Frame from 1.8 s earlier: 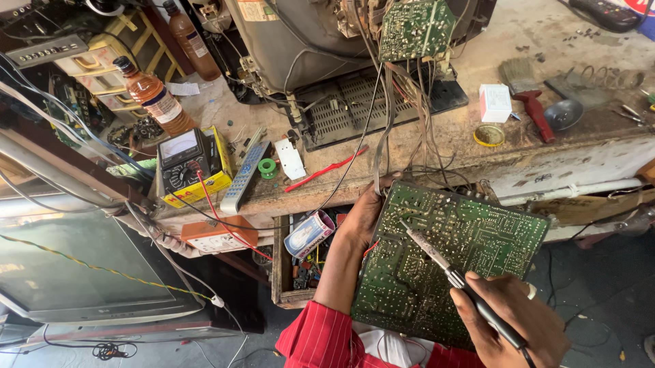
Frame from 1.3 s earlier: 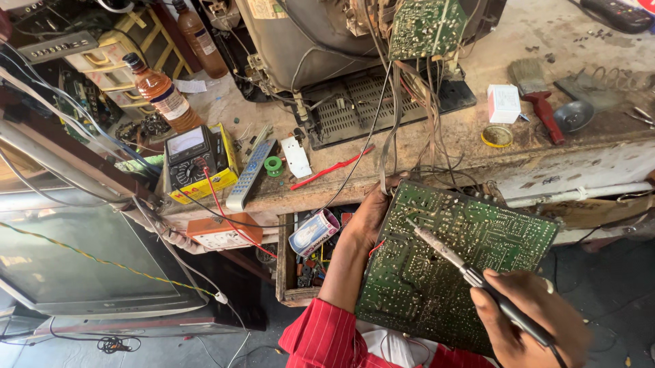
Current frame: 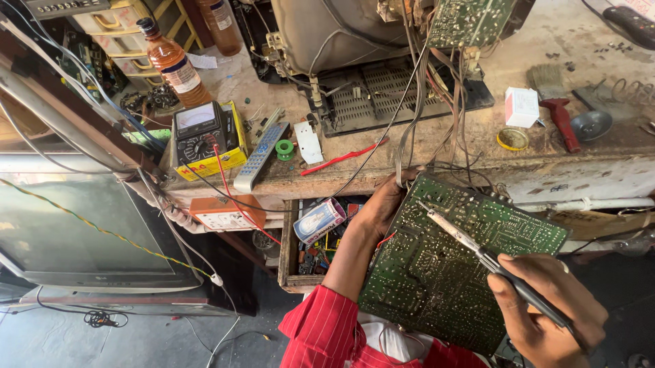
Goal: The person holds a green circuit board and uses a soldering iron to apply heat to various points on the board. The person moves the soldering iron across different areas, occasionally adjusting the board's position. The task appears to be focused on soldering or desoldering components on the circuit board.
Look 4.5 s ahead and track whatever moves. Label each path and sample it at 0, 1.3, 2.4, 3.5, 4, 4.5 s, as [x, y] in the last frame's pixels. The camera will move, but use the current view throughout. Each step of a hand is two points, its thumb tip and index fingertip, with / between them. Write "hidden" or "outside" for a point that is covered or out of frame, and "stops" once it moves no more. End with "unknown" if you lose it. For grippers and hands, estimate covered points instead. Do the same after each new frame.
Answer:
soldering iron: [491, 264] [480, 265] [490, 264] [503, 268] stops
left hand: [414, 174]/[425, 175] [413, 174]/[426, 174] [416, 170]/[428, 173] [415, 167]/[427, 175] [396, 176]/[418, 179] [413, 177]/[422, 187]
right hand: [495, 275]/[508, 253] [475, 277]/[489, 252] [488, 275]/[508, 252] [500, 276]/[520, 255] [508, 282]/[525, 259] [500, 281]/[521, 264]

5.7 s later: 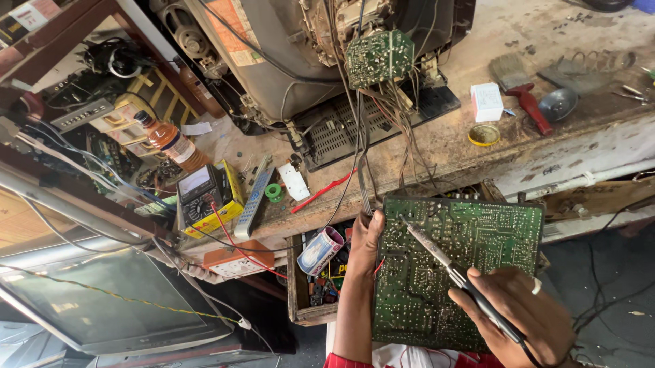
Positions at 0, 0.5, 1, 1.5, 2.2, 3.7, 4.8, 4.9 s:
large green circuit board: [455, 274] [456, 276] [459, 274] [460, 275] [459, 277] [463, 275] [442, 268] [442, 268]
soldering iron: [458, 278] [458, 277] [469, 273] [475, 275] [479, 273] [508, 260] [600, 201] [608, 205]
left hand: [380, 212]/[384, 208] [380, 212]/[381, 204] [373, 205]/[390, 200] [378, 191]/[387, 193] [371, 201]/[378, 199] [378, 194]/[382, 191] [330, 286]/[334, 272] [333, 306]/[338, 291]
right hand: [456, 297]/[473, 269] [463, 300]/[456, 282] [463, 288]/[486, 261] [472, 287]/[489, 266] [480, 282]/[491, 260] [522, 265]/[529, 245] [648, 195]/[621, 210] outside/[634, 225]

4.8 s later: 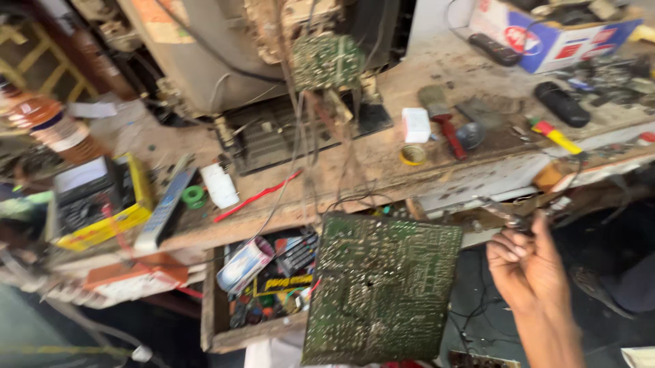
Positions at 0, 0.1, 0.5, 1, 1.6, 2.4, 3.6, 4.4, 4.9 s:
large green circuit board: [383, 289] [383, 289] [383, 289] [383, 289] [383, 289] [383, 289] [380, 273] stops
soldering iron: [514, 219] [522, 222] outside outside [385, 365] [415, 353] [412, 244] [413, 254] [414, 253]
left hand: [275, 313]/[278, 295] [278, 335]/[282, 317] outside outside/[181, 355] [251, 312]/[278, 296] [194, 363]/[226, 336] [299, 220]/[326, 214] [293, 223]/[324, 214] [305, 224]/[336, 216]
right hand: [547, 214]/[529, 227] [562, 225]/[541, 240] [415, 292]/[409, 307] [370, 367]/outside outside outside [450, 254]/[434, 256] [441, 259]/[435, 260] [438, 257]/[431, 262]

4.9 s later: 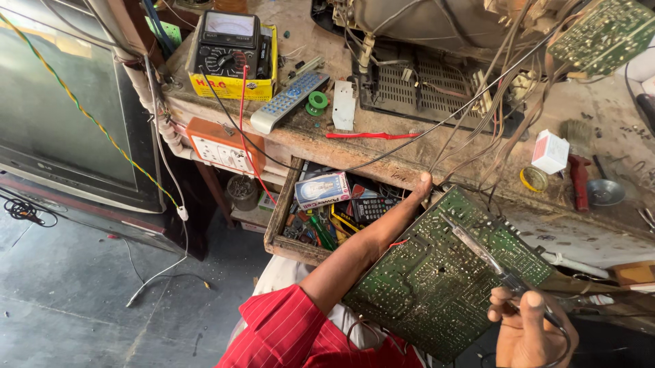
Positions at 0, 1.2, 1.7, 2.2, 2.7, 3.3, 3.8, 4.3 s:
soldering iron: [507, 277] [615, 219] [598, 206] [576, 282] [522, 307] [482, 307] [469, 311] [481, 312]
left hand: [425, 188]/[434, 199] [431, 208]/[445, 221] [419, 209]/[445, 218] [418, 208]/[435, 218] [421, 207]/[439, 217] [423, 203]/[440, 215] [423, 208]/[440, 219] [430, 209]/[445, 216]
right hand: [539, 294]/[517, 294] [642, 227]/[630, 235] [622, 210]/[610, 218] [626, 322]/[615, 302] [539, 330]/[547, 316] [486, 340]/[513, 322] [465, 342]/[487, 320] [476, 338]/[497, 321]

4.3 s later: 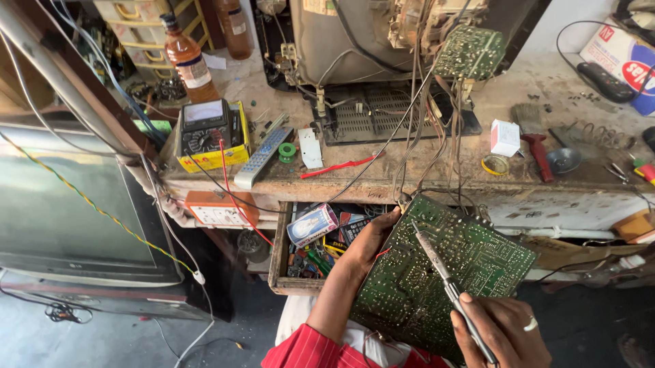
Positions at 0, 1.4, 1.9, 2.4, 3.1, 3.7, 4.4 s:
left hand: [396, 211]/[411, 214] [394, 217]/[408, 217] [395, 216]/[410, 222] [395, 221]/[409, 215] [389, 215]/[405, 222] [379, 214]/[396, 219] [395, 225]/[407, 216]
right hand: [455, 315]/[465, 294] [448, 315]/[462, 292] [447, 320]/[453, 299] [454, 319]/[464, 293] [462, 314]/[477, 289] [464, 314]/[477, 288] [459, 314]/[471, 292]

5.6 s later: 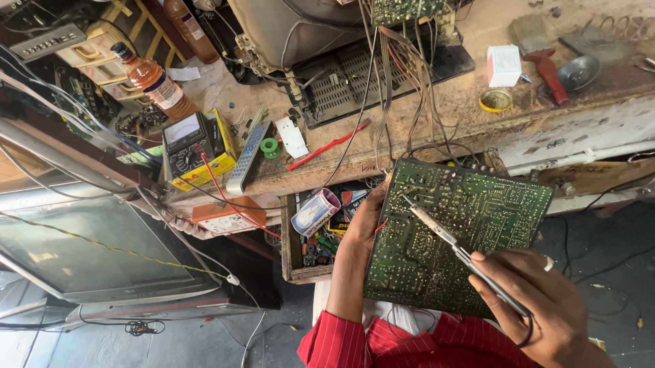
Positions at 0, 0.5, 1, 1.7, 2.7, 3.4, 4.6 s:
soldering iron: [463, 255] [474, 247] [468, 254] [465, 249] [457, 252] [459, 252] [465, 249]
left hand: [394, 190]/[406, 177] [392, 191]/[405, 179] [398, 189]/[409, 174] [395, 189]/[403, 176] [388, 178]/[411, 187] [388, 178]/[413, 187] [393, 188]/[409, 186]
right hand: [475, 280]/[480, 257] [489, 272]/[499, 244] [480, 276]/[487, 249] [477, 272]/[484, 244] [464, 278]/[472, 249] [470, 277]/[474, 247] [478, 276]/[482, 244]

